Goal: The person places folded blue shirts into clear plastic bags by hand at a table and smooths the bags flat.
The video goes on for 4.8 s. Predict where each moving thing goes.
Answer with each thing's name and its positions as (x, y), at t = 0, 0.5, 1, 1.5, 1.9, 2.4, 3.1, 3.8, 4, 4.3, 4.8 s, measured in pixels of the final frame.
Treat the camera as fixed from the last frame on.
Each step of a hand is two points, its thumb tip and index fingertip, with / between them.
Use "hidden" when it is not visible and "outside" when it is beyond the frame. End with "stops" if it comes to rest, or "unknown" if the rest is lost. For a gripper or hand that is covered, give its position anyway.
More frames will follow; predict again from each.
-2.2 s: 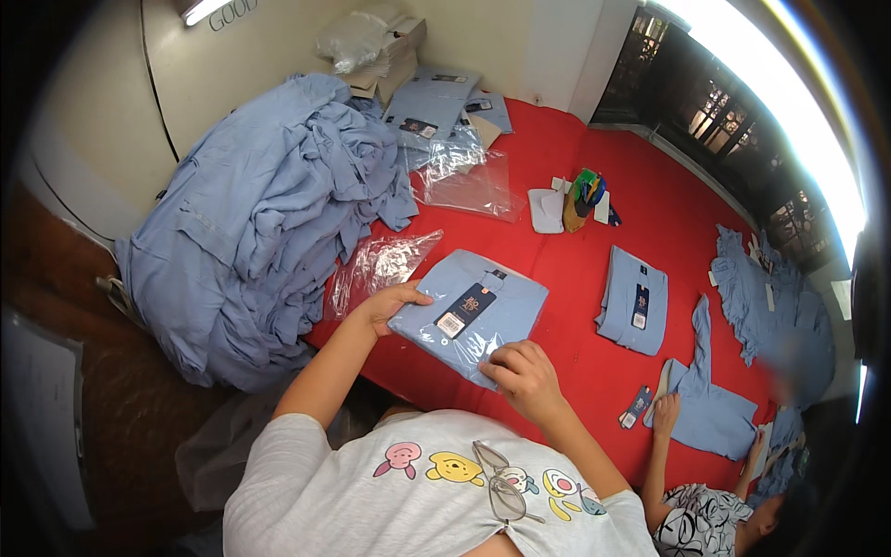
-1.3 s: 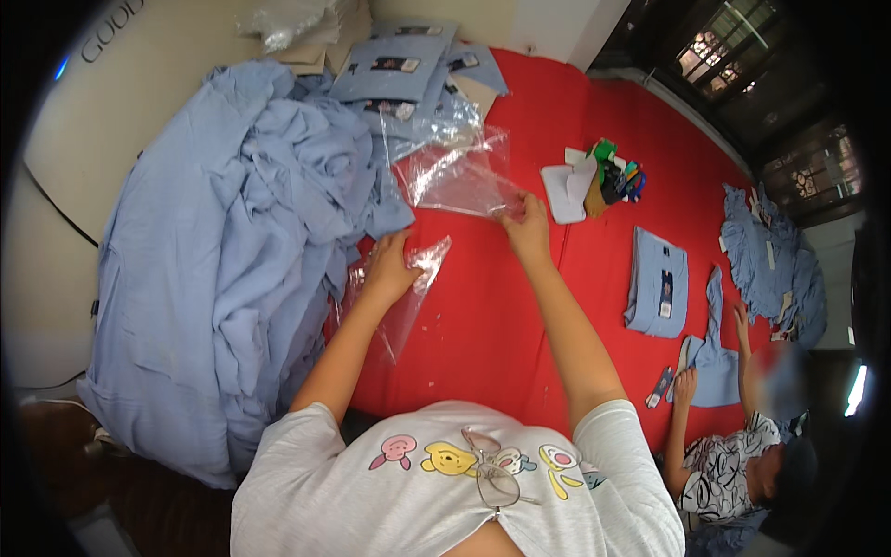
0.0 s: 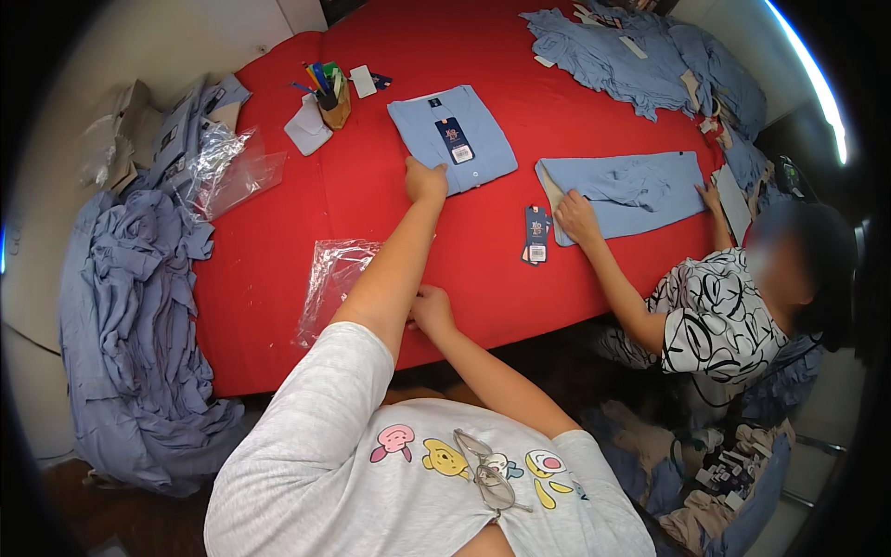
folded blue shirt with a hang tag: (452, 139) (396, 241) (385, 282) (398, 323) (379, 329) stops
clear plastic bag: (351, 290) (325, 332) (397, 388) (457, 408) (480, 421) (494, 404) (535, 369) (518, 422) (531, 399) (510, 391) (508, 404)
left hand: (443, 166)/(417, 164) (372, 272)/(353, 264) (366, 332)/(357, 325) (374, 375)/(373, 368) (355, 376)/(345, 361) (468, 358)/(463, 288) (470, 328)/(463, 319) (494, 380)/(510, 291) (528, 347)/(537, 319) (542, 358)/(540, 339) (513, 333)/(512, 346)
right hand: (398, 291)/(401, 298) (374, 372)/(337, 347) (439, 396)/(442, 396) (483, 424)/(487, 421) (515, 429)/(521, 420) (565, 407)/(548, 406) (624, 387)/(612, 372) (538, 365)/(527, 335) (571, 348)/(571, 308) (580, 373)/(584, 355) (585, 354)/(572, 372)

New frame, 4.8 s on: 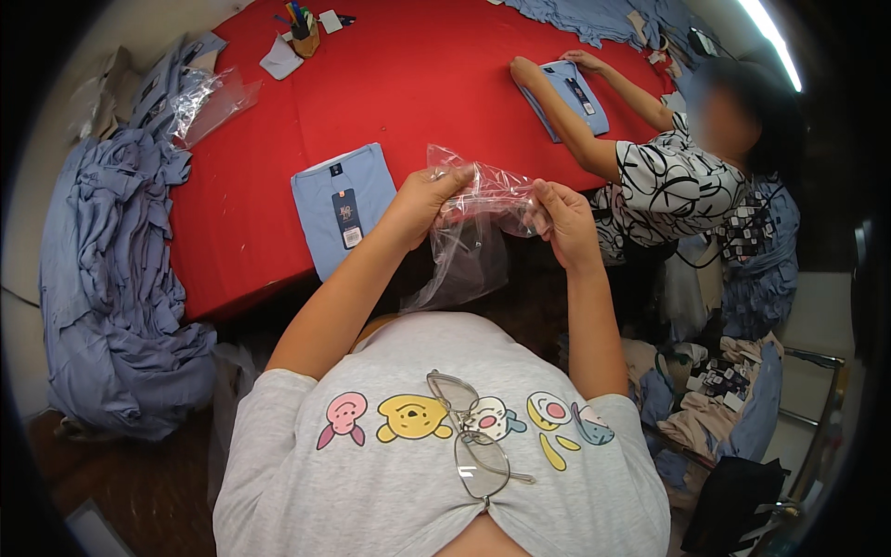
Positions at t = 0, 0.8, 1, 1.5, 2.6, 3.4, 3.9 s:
clear plastic bag: (473, 226) (459, 238) (482, 236) (475, 231) (409, 297) (379, 292) (369, 271)
left hand: (470, 164)/(471, 183) (375, 257)/(375, 253) (410, 280)/(388, 234) (485, 198)/(479, 201) (382, 293)/(381, 290) (320, 280)/(318, 280) (313, 245)/(311, 245)
right hand: (541, 181)/(533, 205) (523, 205)/(517, 203) (520, 198)/(504, 203) (513, 184)/(514, 183) (428, 273)/(426, 274) (418, 242)/(419, 237) (414, 224)/(415, 220)

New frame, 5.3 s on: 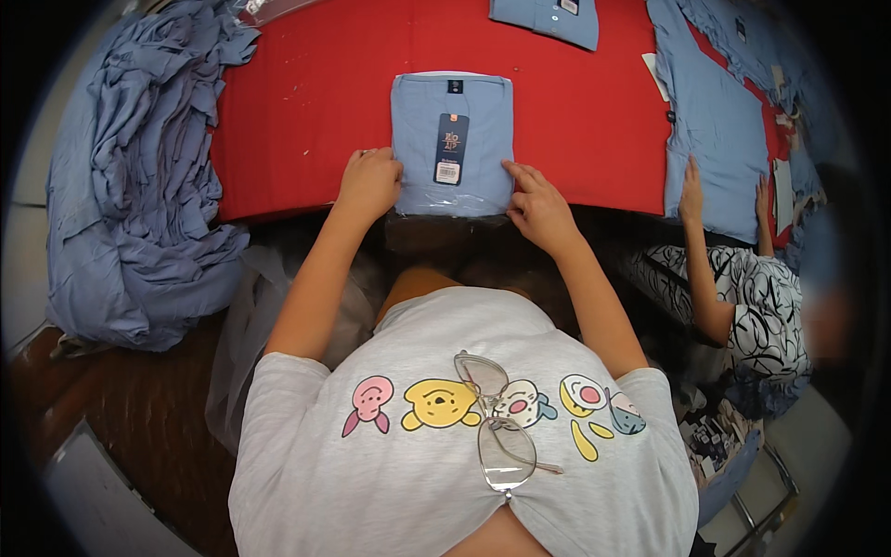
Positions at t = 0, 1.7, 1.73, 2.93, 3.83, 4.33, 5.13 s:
folded blue shirt with a hang tag: (452, 145) (456, 148) (456, 148) (455, 142) (457, 139) outside (407, 69)
clear plastic bag: (450, 223) (465, 246) (465, 246) (447, 216) (454, 176) outside (415, 87)
left hand: (393, 181)/(392, 180) (414, 241)/(411, 236) (413, 239)/(410, 234) (398, 163)/(400, 155) (402, 105)/(399, 106) outside (422, 136)/(437, 103)
right hand: (517, 208)/(521, 207) (517, 204)/(517, 202) (517, 204)/(517, 202) (511, 183)/(517, 178) (519, 115)/(521, 111) outside (430, 196)/(416, 168)

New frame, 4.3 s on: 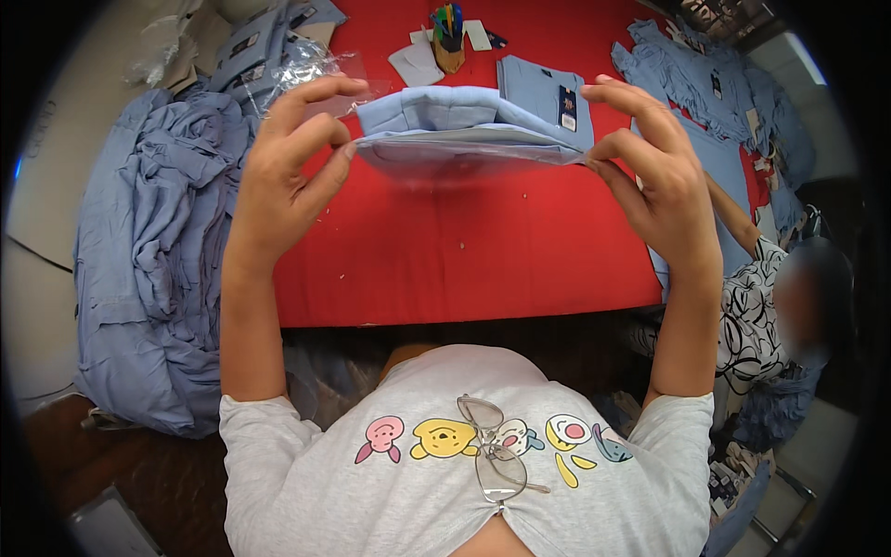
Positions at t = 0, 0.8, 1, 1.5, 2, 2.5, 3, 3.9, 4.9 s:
folded blue shirt with a hang tag: (471, 132) (424, 199) (422, 189) (422, 199) stops
clear plastic bag: (471, 159) (431, 213) (429, 206) (425, 214) stops
left hand: (347, 151)/(340, 155) (440, 264)/(453, 235) (445, 247)/(459, 222) (416, 177)/(405, 148) (417, 181)/(407, 152) (430, 200)/(428, 167) (472, 242)/(480, 206) (451, 242)/(456, 203) (452, 246)/(458, 208)
right hand: (598, 163)/(609, 162) (450, 318)/(437, 295) (448, 317)/(436, 293) (417, 189)/(418, 158) (411, 173)/(427, 138) (432, 210)/(435, 177) (493, 272)/(495, 264) (446, 287)/(449, 276) (426, 324)/(419, 317)

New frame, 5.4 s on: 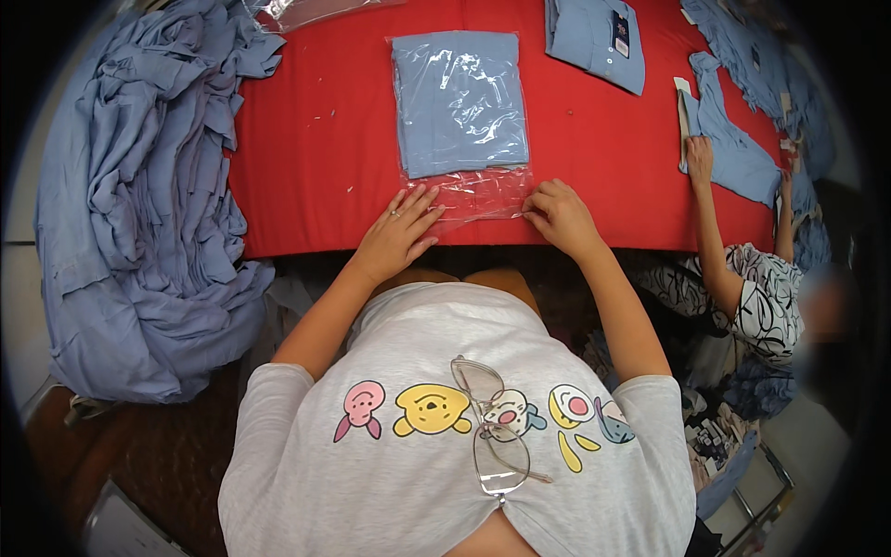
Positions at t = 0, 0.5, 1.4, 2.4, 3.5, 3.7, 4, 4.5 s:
folded blue shirt with a hang tag: (461, 103) (461, 103) (461, 108) (450, 97) (453, 95) (453, 95) (452, 97) (464, 83)
clear plastic bag: (462, 125) (466, 135) (461, 108) (450, 97) (453, 95) (453, 95) (452, 97) (464, 83)
left hand: (435, 243)/(443, 208) (434, 244)/(445, 228) (415, 131)/(417, 133) (407, 120)/(400, 110) (458, 96)/(458, 60) (461, 93)/(449, 60) (405, 137)/(438, 155) (405, 104)/(415, 84)
right hand: (532, 216)/(531, 206) (536, 241)/(538, 240) (523, 113)/(526, 110) (505, 99)/(513, 91) (466, 90)/(471, 59) (483, 46)/(504, 29) (468, 44)/(478, 33) (569, 183)/(553, 180)

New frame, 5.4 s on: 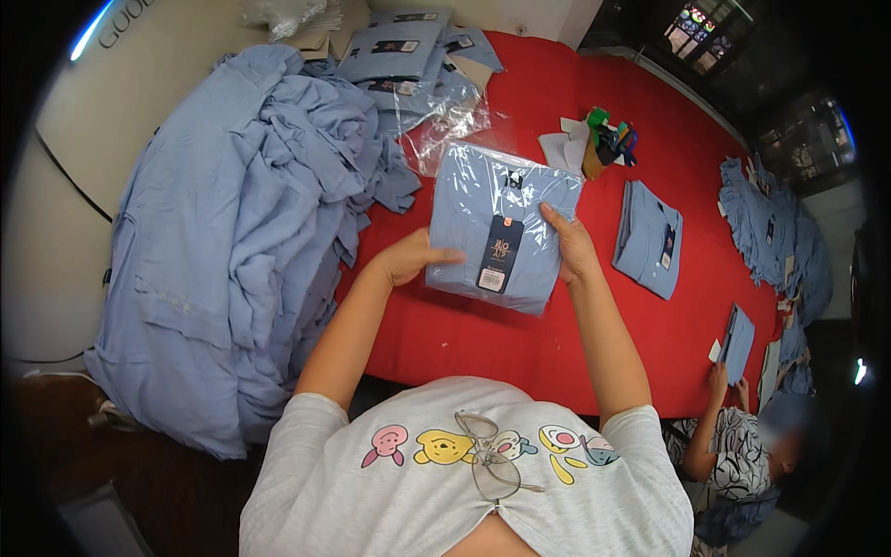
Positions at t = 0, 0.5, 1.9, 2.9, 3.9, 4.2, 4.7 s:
folded blue shirt with a hang tag: (501, 228) (445, 42) (440, 48) hidden hidden hidden hidden
clear plastic bag: (501, 228) (445, 42) (440, 48) hidden hidden hidden hidden
folded blue buttoned shirt with a hang tag: (649, 240) (649, 240) (644, 236) (572, 357) stops
clear plastic bag: (448, 136) (448, 136) (633, 372) (578, 439) (567, 447) (569, 448) (586, 455)
left hand: (461, 245)/(469, 223) (435, 71)/(437, 67) (622, 225)/(598, 219) (537, 371)/(524, 363) (574, 386)/(586, 365) (587, 367)/(601, 351) (566, 429)/(581, 396)
right hand: (542, 205)/(533, 201) (561, 151)/(547, 148) (659, 327)/(659, 328) (584, 433)/(592, 430) (581, 456)/(583, 458) (582, 454)/(584, 455) (599, 454)/(598, 451)

